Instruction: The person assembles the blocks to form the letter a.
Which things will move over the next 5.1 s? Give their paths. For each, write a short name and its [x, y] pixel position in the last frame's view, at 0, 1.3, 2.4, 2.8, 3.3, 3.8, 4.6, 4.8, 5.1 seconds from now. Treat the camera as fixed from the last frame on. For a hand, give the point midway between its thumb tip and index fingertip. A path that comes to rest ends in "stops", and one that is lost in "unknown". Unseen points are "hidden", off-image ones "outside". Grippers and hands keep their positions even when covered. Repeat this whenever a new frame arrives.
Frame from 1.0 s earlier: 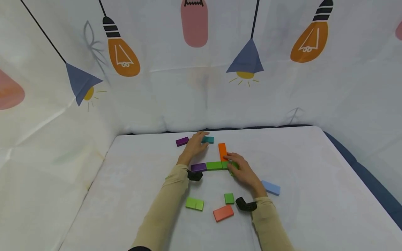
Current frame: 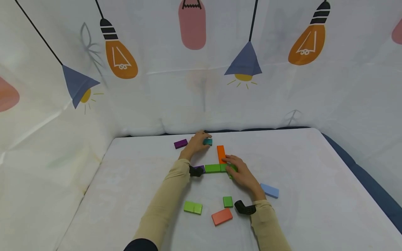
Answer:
teal block: [207, 142] [207, 144] [209, 146] [209, 148] stops
left hand: [211, 142] [210, 144] [212, 147] [213, 149] [214, 151] [215, 151] [215, 151] [213, 148] [199, 142]

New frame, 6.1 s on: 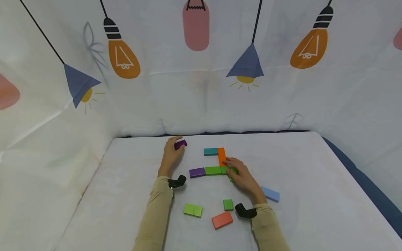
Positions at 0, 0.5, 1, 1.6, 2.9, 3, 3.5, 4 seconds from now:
dark magenta-purple block: [180, 144] [179, 144] [179, 145] [179, 144] [184, 145] [186, 145] [190, 146] [192, 148]
left hand: [182, 142] [177, 145] [177, 145] [178, 145] [182, 147] [183, 147] [187, 149] [190, 151]

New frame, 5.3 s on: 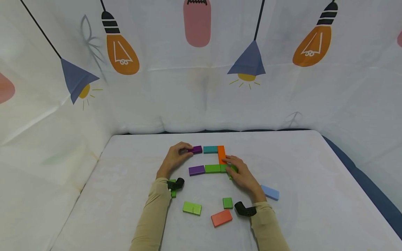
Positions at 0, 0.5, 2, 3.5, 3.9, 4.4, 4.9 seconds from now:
left hand: [193, 153] [193, 153] [194, 155] [194, 154] [194, 154] [192, 149] [184, 161]

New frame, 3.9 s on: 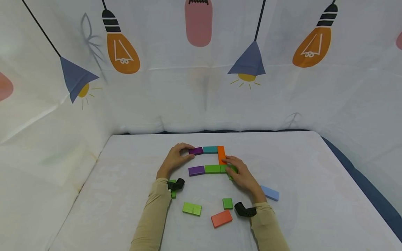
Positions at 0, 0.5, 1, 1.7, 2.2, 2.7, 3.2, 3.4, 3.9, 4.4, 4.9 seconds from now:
left hand: [194, 154] [192, 149] [184, 161] [177, 177] [177, 184] [178, 186] [174, 186] [171, 185] [172, 184] [175, 185] [176, 189]
right hand: [225, 167] [226, 165] [232, 167] [234, 172] [235, 176] stops

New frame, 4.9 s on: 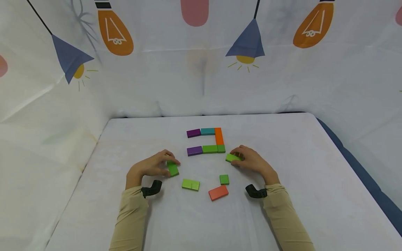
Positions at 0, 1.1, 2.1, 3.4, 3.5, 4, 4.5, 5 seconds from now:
lime green rectangular block: [233, 158] [232, 159] [230, 160] [228, 162] [228, 162] [226, 162] stops
green rectangular block: [172, 168] [172, 168] [173, 167] [176, 166] [176, 166] [178, 166] stops
left hand: [173, 172] [173, 172] [175, 169] [176, 163] [176, 164] [178, 164] stops
right hand: [233, 161] [233, 161] [231, 161] [228, 160] [228, 161] [226, 160] stops

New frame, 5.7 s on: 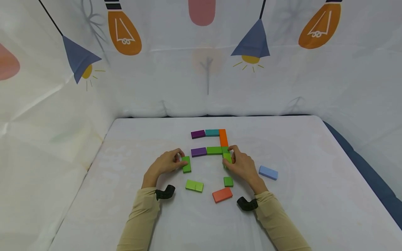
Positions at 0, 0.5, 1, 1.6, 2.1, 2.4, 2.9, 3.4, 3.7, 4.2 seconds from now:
right hand: [227, 157] [226, 156] [226, 156] [228, 155] [228, 156] [229, 155] [229, 155] [227, 156] [220, 160] [205, 173]

